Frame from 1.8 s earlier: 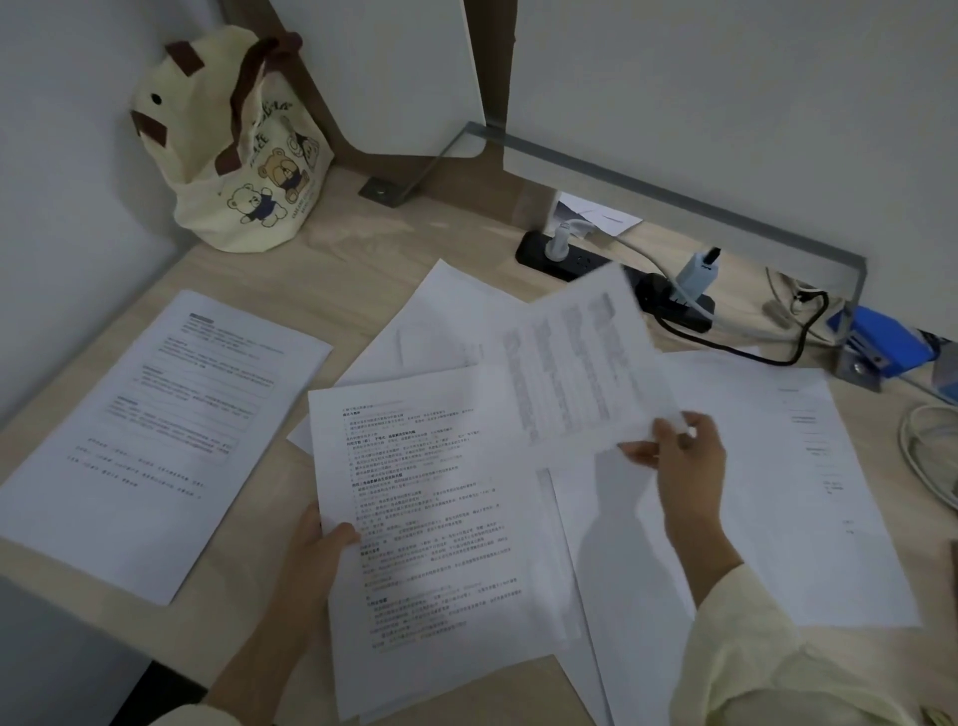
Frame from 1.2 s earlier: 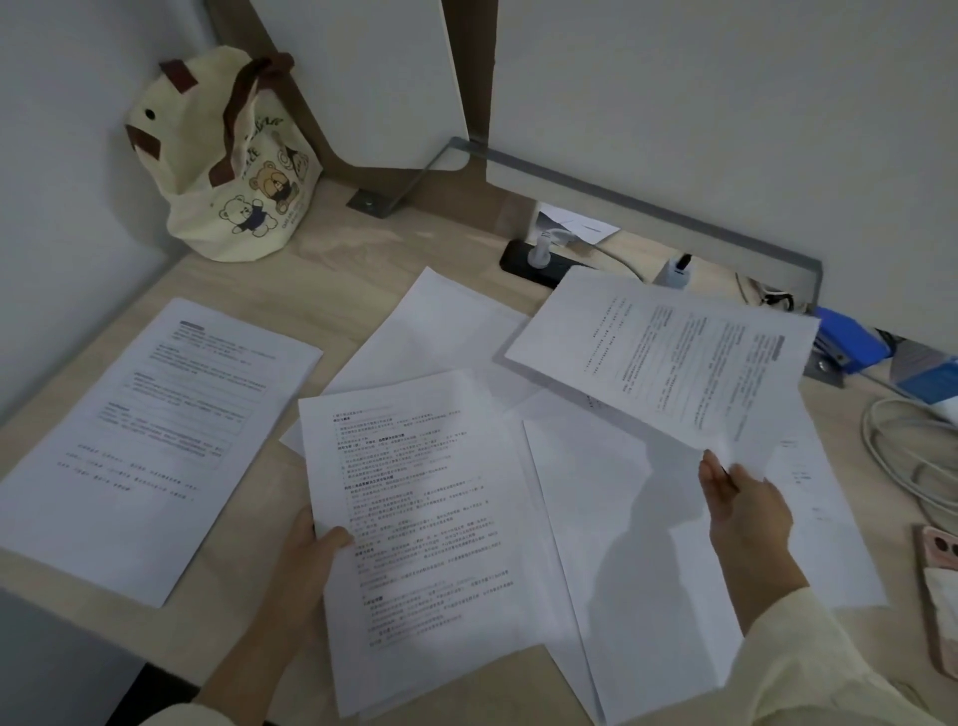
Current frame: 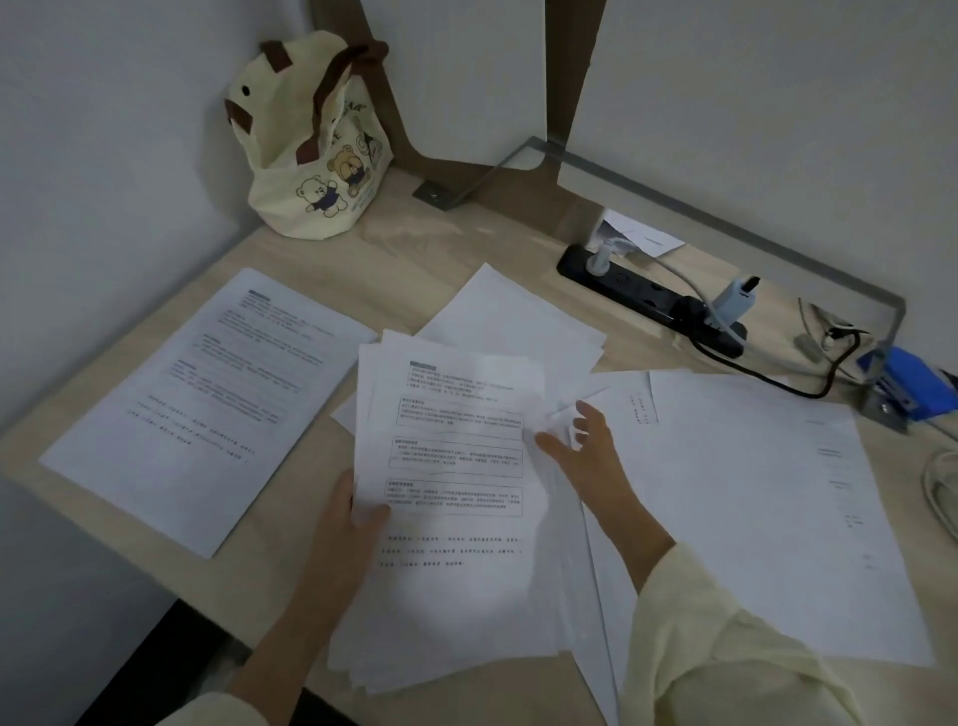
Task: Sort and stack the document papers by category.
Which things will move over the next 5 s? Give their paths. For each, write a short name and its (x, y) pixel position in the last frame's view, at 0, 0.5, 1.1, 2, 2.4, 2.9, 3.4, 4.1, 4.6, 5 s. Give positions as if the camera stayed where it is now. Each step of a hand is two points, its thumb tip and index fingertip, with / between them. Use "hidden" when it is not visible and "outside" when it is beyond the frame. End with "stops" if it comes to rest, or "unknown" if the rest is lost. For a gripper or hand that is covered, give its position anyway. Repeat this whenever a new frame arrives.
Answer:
bunch of printed sheets: (446, 516) (498, 367) (540, 474) (251, 409) (217, 395) (219, 397) (202, 376) stops
sheet with boxed text: (457, 501) (503, 361) (539, 480) (251, 409) (217, 395) (219, 397) (202, 376) stops
sheet with boxed text: (501, 329) (501, 329) (501, 329) (501, 329) (501, 329) (501, 329) (456, 365) (389, 434) (502, 501) (587, 527)
sheet with dense text: hidden hidden hidden hidden hidden hidden hidden (413, 347) (397, 519) (407, 440)
left hand: (388, 500)/(391, 471) (392, 417)/(381, 363) (425, 471)/(440, 428) (168, 381)/(184, 366) (151, 369)/(166, 361) (167, 377)/(166, 342) (270, 463)/(279, 426) (363, 387)/(389, 390) (417, 422)/(438, 440) (373, 409)/(385, 390)
right hand: (534, 431)/(569, 401) (635, 415)/(623, 380) (627, 505)/(612, 466) (358, 455)/(340, 456) (299, 440)/(274, 445) (363, 470)/(421, 441) (440, 511)/(440, 431) (429, 513)/(407, 544) (563, 532)/(547, 504) (625, 625)/(645, 586)

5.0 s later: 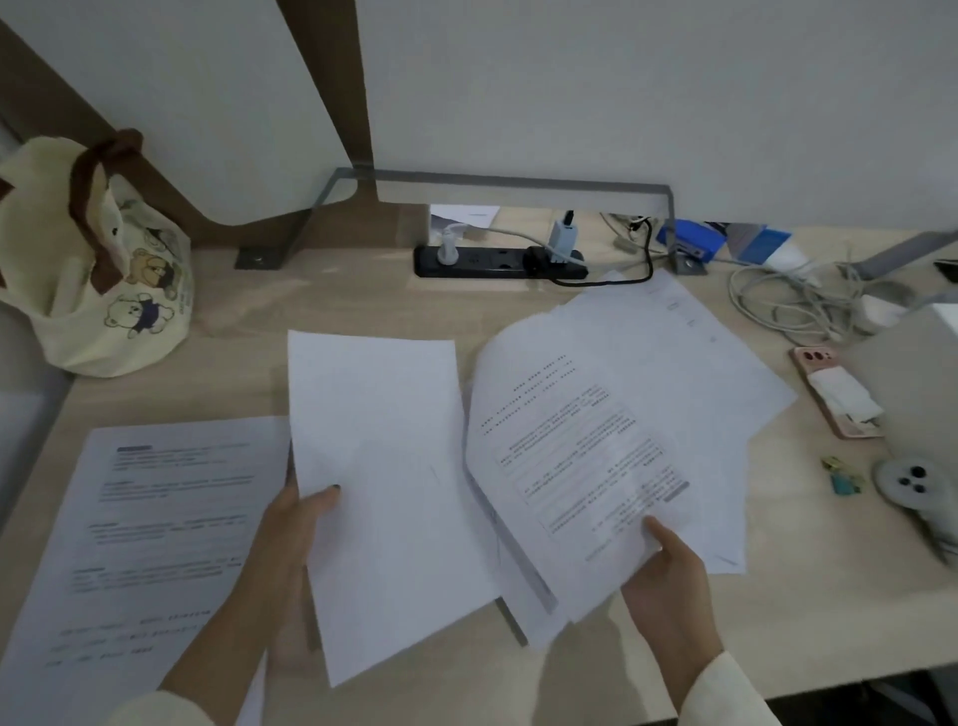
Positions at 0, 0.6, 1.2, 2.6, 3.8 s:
sheet with boxed text: (576, 464) (434, 416) hidden (319, 459) (348, 295)
sheet with dense text: (389, 494) (393, 410) (528, 483) (599, 468) (371, 514)
left hand: (343, 487)/(339, 464) (390, 416)/(423, 421) (419, 368)/(391, 304) (166, 392)/(211, 383) (279, 407)/(316, 429)
right hand: (639, 515)/(636, 478) (418, 573)/(430, 475) (600, 439)/(585, 444) (692, 372)/(678, 376) (487, 382)/(466, 396)

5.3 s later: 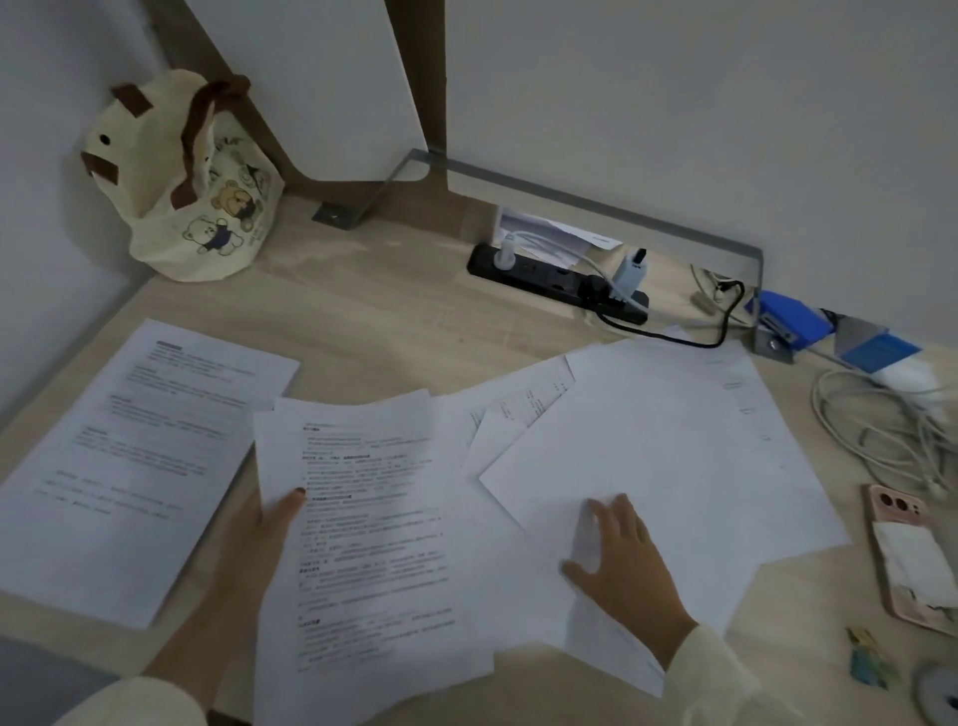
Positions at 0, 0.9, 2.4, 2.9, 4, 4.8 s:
sheet with boxed text: (621, 524) (629, 506) (386, 557) (387, 548) (373, 552) hidden
sheet with dense text: (509, 561) (509, 561) (576, 549) (577, 523) (563, 519) (395, 545)
left hand: (309, 486)/(306, 458) (314, 508)/(311, 494) (315, 520)/(320, 503) (313, 517)/(315, 498) (318, 517)/(325, 500) (316, 512)/(315, 496)
right hand: (560, 555)/(591, 497) (588, 602)/(582, 531) (579, 503)/(609, 449) (545, 671)/(556, 537) (643, 529)/(618, 510) (496, 477)/(508, 456)

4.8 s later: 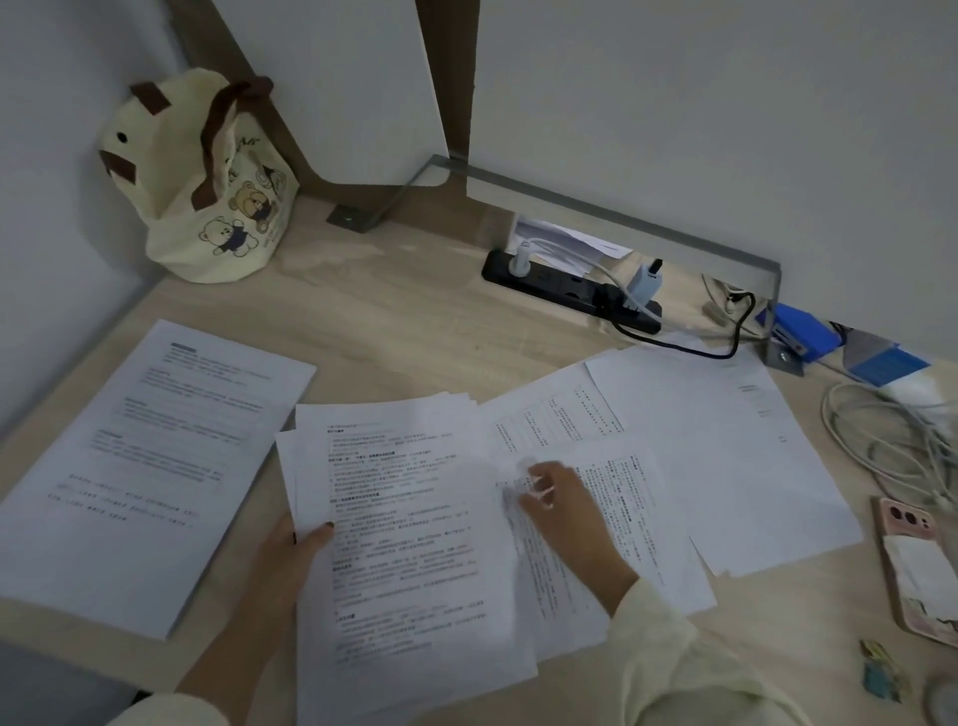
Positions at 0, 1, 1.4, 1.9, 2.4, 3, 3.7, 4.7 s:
sheet with dense text: (412, 554) (410, 554) (411, 553) (401, 540) (404, 594) (398, 588) (327, 464) hidden
sheet with dense text: (621, 539) (570, 554) (575, 541) (643, 393) (504, 448) (468, 437) (434, 508) (371, 447)
left hand: (334, 521)/(331, 504) (334, 522)/(341, 508) (336, 524)/(343, 506) (333, 528)/(327, 514) (333, 519)/(341, 515) (331, 520)/(333, 507) (321, 507)/(326, 502) (248, 467)/(230, 416)
right hand: (516, 487)/(527, 465) (534, 491)/(551, 431) (542, 481)/(550, 440) (714, 401)/(695, 382) (509, 524)/(493, 536) (534, 424)/(568, 390) (518, 557)/(520, 570) (481, 490)/(465, 446)

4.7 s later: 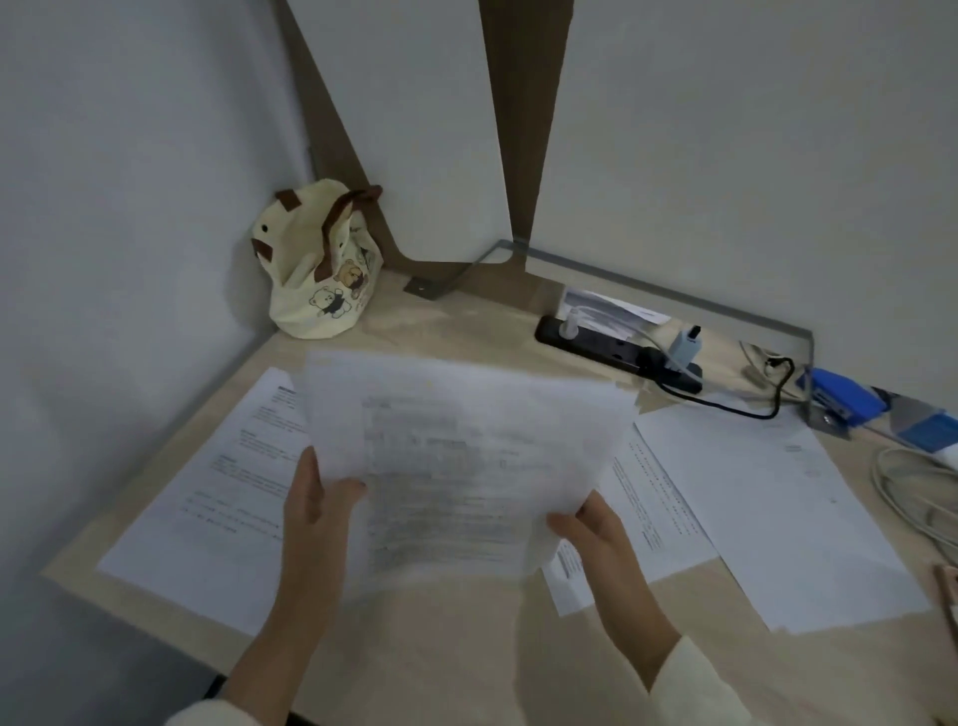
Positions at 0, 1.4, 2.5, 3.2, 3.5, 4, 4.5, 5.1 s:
sheet with dense text: (457, 472) (314, 531) (231, 495) stops
sheet with boxed text: (651, 509) (651, 509) (559, 547) (546, 562) (542, 562) (535, 550) (534, 550) (542, 542)
sheet with boxed text: (781, 509) (781, 509) (781, 509) (755, 517) (697, 535) (743, 552) (735, 586) (631, 613)
left hand: (375, 474)/(370, 432) (205, 482)/(205, 451) (515, 557)/(506, 520) (503, 597)/(538, 538) (587, 622)/(547, 561) (527, 593)/(553, 548) (585, 652)/(566, 579) (586, 591)/(560, 513)
right hand: (549, 512)/(536, 473) (327, 519)/(305, 524) (616, 595)/(634, 554) (783, 615)/(777, 594) (735, 641)/(731, 651) (868, 658)/(828, 629) (832, 707)/(816, 702) (805, 641)/(773, 620)

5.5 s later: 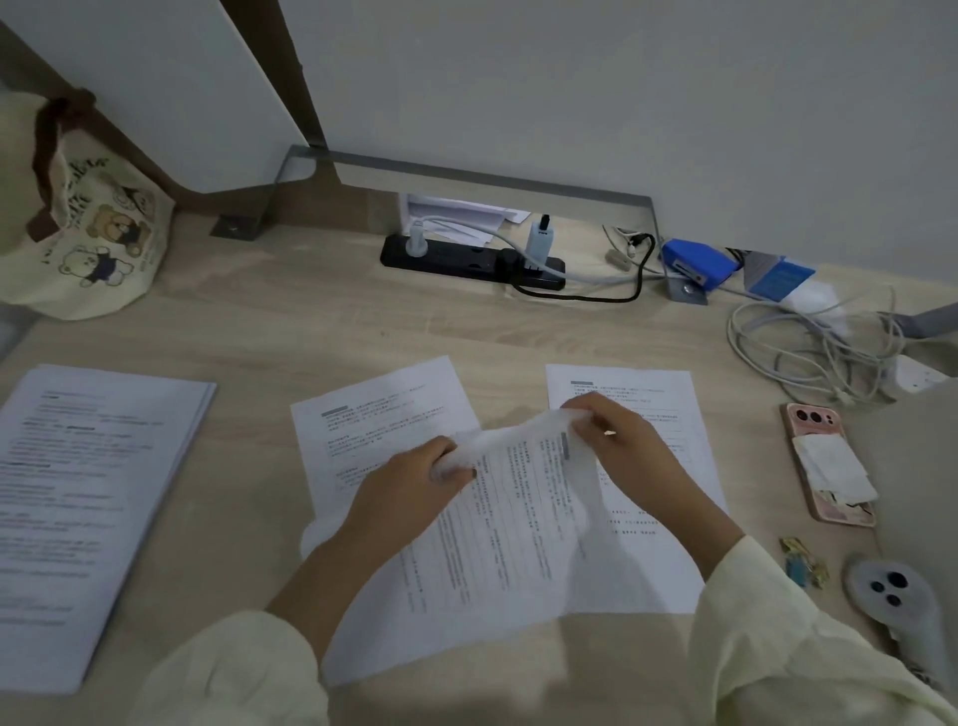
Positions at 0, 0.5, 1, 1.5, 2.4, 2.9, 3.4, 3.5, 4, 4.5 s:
pile of printed papers: (75, 512) (75, 512) (75, 512) (75, 512) (75, 512) (75, 512) (75, 512) (75, 512) (195, 526) (245, 537)
sheet with boxed text: (382, 427) (490, 503) (495, 503) hidden hidden hidden hidden hidden hidden hidden
sheet with boxed text: (479, 531) (398, 511) (408, 504) (354, 518) hidden hidden hidden hidden hidden hidden
sheet with boxed text: (651, 464) (640, 484) (614, 430) (463, 457) (392, 459) (370, 385) (42, 496) outside outside (33, 552)
left hand: (475, 463)/(462, 456) (325, 474)/(320, 485) (311, 508)/(308, 514) (314, 496)/(333, 491) (330, 480)/(341, 473) (322, 441)/(316, 406) (36, 486)/(49, 472) outside outside (14, 544)/(1, 547)
right hand: (578, 417)/(558, 417) (666, 509)/(731, 495) (674, 470)/(660, 462) (538, 455)/(522, 449) (479, 461)/(462, 447) (472, 428)/(458, 403) (220, 495)/(193, 483) (163, 507)/(133, 498) (134, 544)/(127, 536) (185, 519)/(209, 509)

